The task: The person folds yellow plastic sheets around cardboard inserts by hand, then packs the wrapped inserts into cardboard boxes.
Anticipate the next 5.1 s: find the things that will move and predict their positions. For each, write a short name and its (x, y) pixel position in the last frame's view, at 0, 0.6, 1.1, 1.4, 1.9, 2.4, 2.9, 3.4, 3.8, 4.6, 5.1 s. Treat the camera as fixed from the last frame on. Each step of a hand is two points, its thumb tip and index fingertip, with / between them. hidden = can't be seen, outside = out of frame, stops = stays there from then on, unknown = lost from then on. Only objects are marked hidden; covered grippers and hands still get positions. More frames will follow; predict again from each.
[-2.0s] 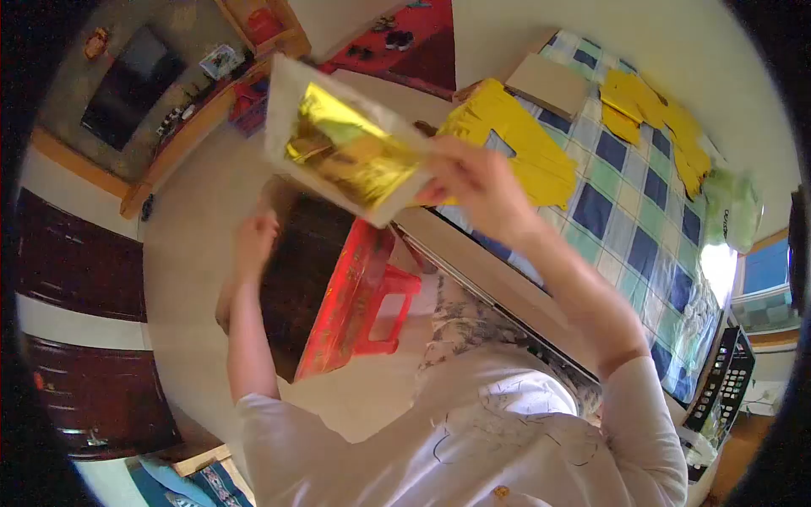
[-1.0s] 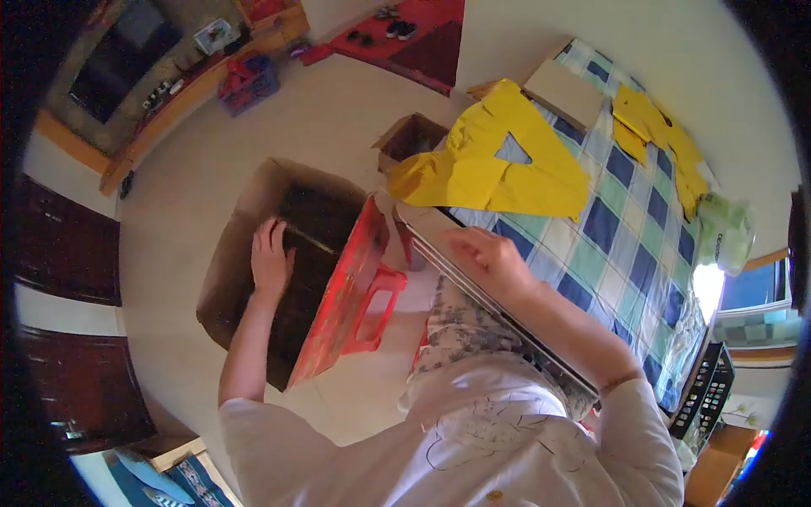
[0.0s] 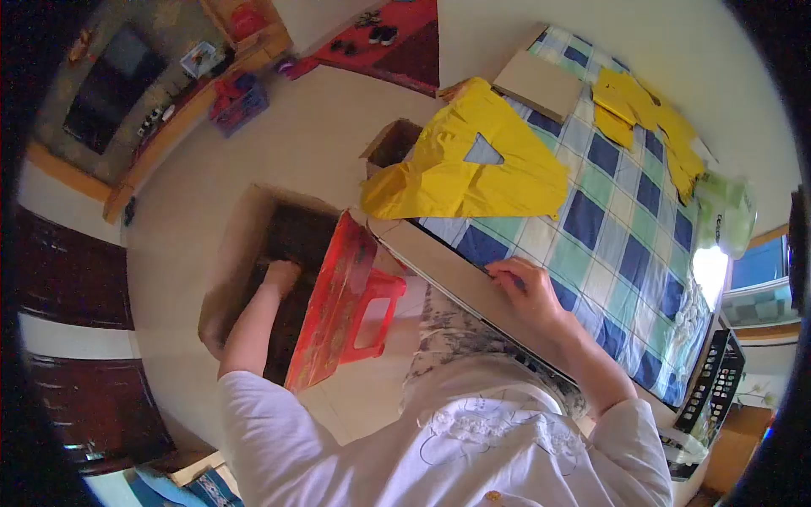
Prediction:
yellow foil sheet shaped like letter A: (469, 165) (469, 165) (469, 165) (469, 165) (469, 161) (467, 162) (463, 152) (428, 130) (302, 136) (273, 16) (631, 222)
left hand: (290, 275)/(290, 277) (301, 266)/(300, 268) (298, 257)/(299, 259) (435, 207)/(440, 199) (535, 203)/(528, 200) (528, 214)/(529, 200) (527, 189)/(520, 182) (427, 90)/(426, 96) (269, 88)/(267, 85) outside (618, 308)/(625, 299)
right hand: (501, 276)/(493, 269) (504, 275)/(495, 267) (539, 262)/(531, 254) (574, 240)/(571, 233) (574, 219)/(570, 203) (566, 218)/(563, 197) (566, 217)/(560, 197) (536, 207)/(535, 181) (537, 206)/(535, 181) (540, 206)/(536, 182) (655, 298)/(657, 282)

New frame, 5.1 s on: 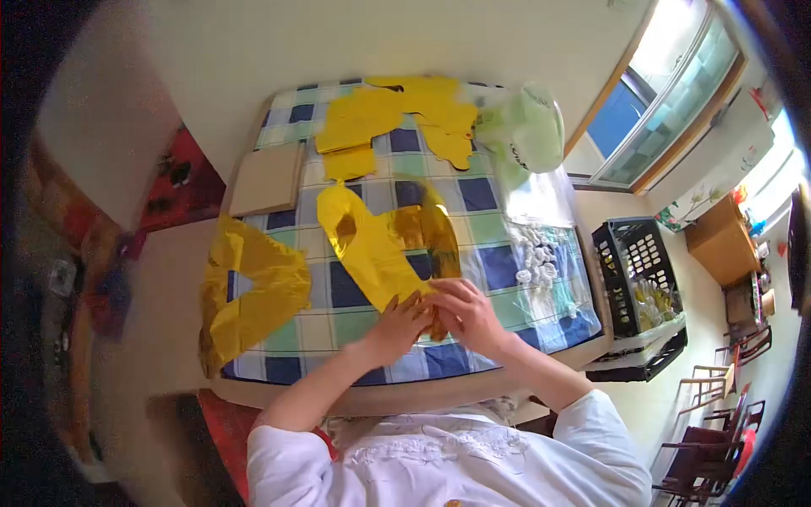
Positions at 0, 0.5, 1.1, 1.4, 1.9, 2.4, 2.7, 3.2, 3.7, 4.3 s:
yellow foil sheet shaped like letter A: (393, 251) (413, 257) (411, 262) (409, 263) (410, 262) (391, 263) (379, 268) (378, 278) (399, 275) (399, 275)
yellow foil letter sheet with angled arm: (447, 128) (447, 128) (447, 128) (443, 127) (445, 124) (448, 217) (419, 244) (424, 253) (414, 249) (405, 240)
left hand: (431, 332)/(434, 318) (417, 315)/(417, 284) (415, 319)/(416, 289) (415, 318)/(416, 288) (414, 316)/(415, 288) (414, 315)/(411, 287) (394, 306)/(383, 288) (395, 328)/(391, 308) (401, 204)/(391, 196) (368, 273)/(367, 259)
right hand: (444, 313)/(430, 301) (460, 289)/(454, 270) (461, 139)/(462, 127) (463, 134)/(466, 134) (464, 99)/(469, 102) (458, 275)/(456, 274) (443, 327)/(438, 324) (431, 282)/(431, 260) (415, 275)/(413, 252) (415, 274)/(413, 251)

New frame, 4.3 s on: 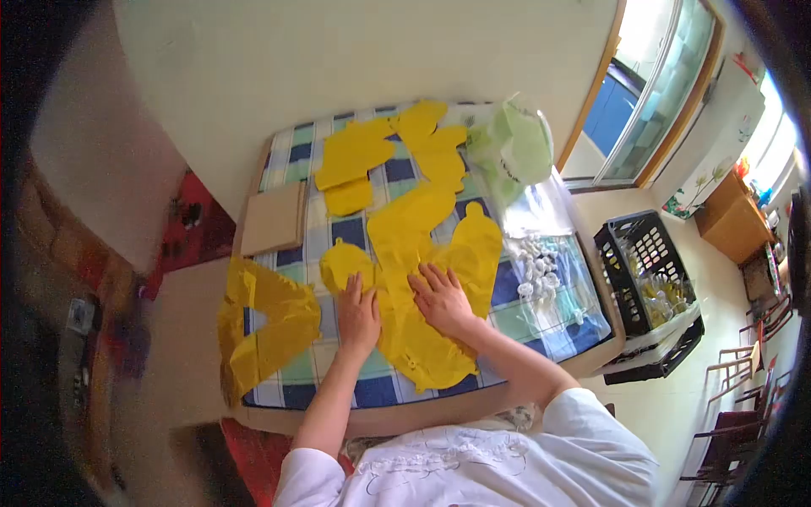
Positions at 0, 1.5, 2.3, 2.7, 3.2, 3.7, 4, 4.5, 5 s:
left hand: (374, 301)/(372, 288) (384, 311)/(376, 285) (379, 311)/(373, 285) (365, 272)/(359, 247) (348, 212)/(346, 213) (334, 181)/(317, 170) (343, 180)/(333, 162) (334, 165)/(332, 160) (345, 203)/(342, 203)
right hand: (418, 298)/(414, 276) (451, 296)/(446, 277) (448, 296)/(443, 277) (429, 267)/(425, 242) (365, 219)/(356, 206) (370, 220)/(363, 211) (366, 217)/(361, 211) (367, 216)/(362, 212) (361, 211)/(363, 209)

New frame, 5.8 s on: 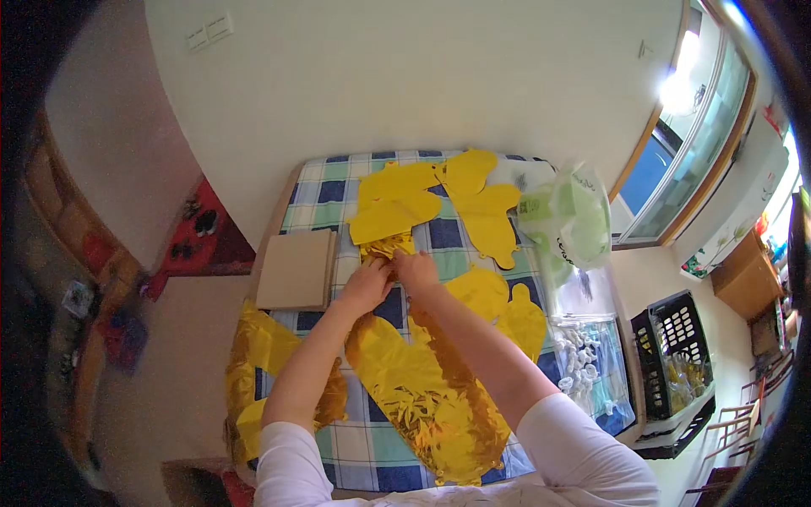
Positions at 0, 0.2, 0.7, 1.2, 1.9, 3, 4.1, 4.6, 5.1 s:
yellow foil letter sheet with curved end: (387, 250) (386, 250) (388, 246) (395, 129) (436, 169) (467, 206) (467, 376) (465, 372) (459, 365)
left hand: (388, 277)/(392, 268) (382, 280)/(382, 274) (383, 262)/(379, 257) (380, 269)/(379, 256) (406, 144)/(380, 95) (491, 200)/(454, 187) (443, 465)/(461, 454) (441, 467)/(459, 453) (436, 422)/(435, 393)
right hand: (401, 263)/(400, 262) (399, 262)/(400, 261) (396, 258)/(396, 253) (451, 89)/(448, 88) (534, 51)/(532, 30) (501, 282)/(500, 271) (506, 315)/(499, 291) (516, 333)/(518, 315) (504, 282)/(513, 269)

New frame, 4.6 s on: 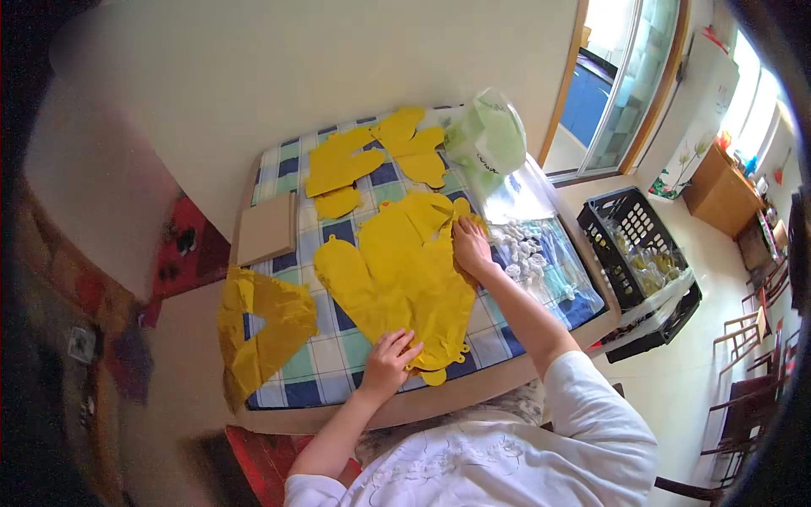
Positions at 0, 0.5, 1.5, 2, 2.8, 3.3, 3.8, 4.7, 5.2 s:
left hand: (411, 366)/(421, 346) (395, 320)/(386, 290) (382, 314)/(373, 290) (403, 312)/(398, 291) (392, 306)/(388, 281) (406, 299)/(399, 275) unknown
right hand: (456, 237)/(455, 222) (439, 201)/(446, 190) (437, 273)/(434, 254) (450, 281)/(443, 262) stops

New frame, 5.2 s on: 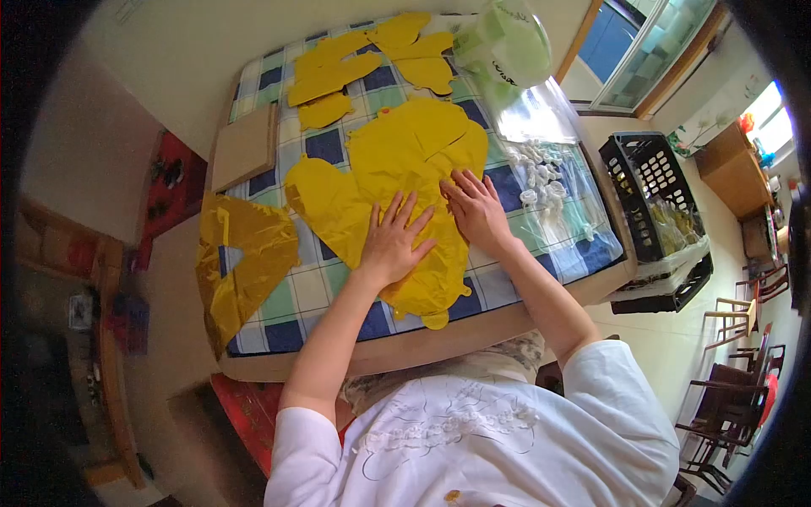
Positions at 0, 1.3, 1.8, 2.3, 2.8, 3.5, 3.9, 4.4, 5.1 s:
yellow foil letter sheet with curved end: (413, 198) (412, 197) (413, 196) (413, 195) (414, 188) (407, 187) stops
left hand: (432, 243)/(430, 209) (431, 245)/(418, 204) (426, 215)/(423, 191) (419, 220)/(421, 198) stops
right hand: (454, 204)/(447, 183) (446, 212)/(433, 190) (442, 212)/(430, 192) (462, 235)/(443, 224) (465, 121)/(472, 116) (434, 146)/(423, 135) (425, 155)/(413, 143) (421, 140)/(417, 125) (434, 111)/(445, 110)

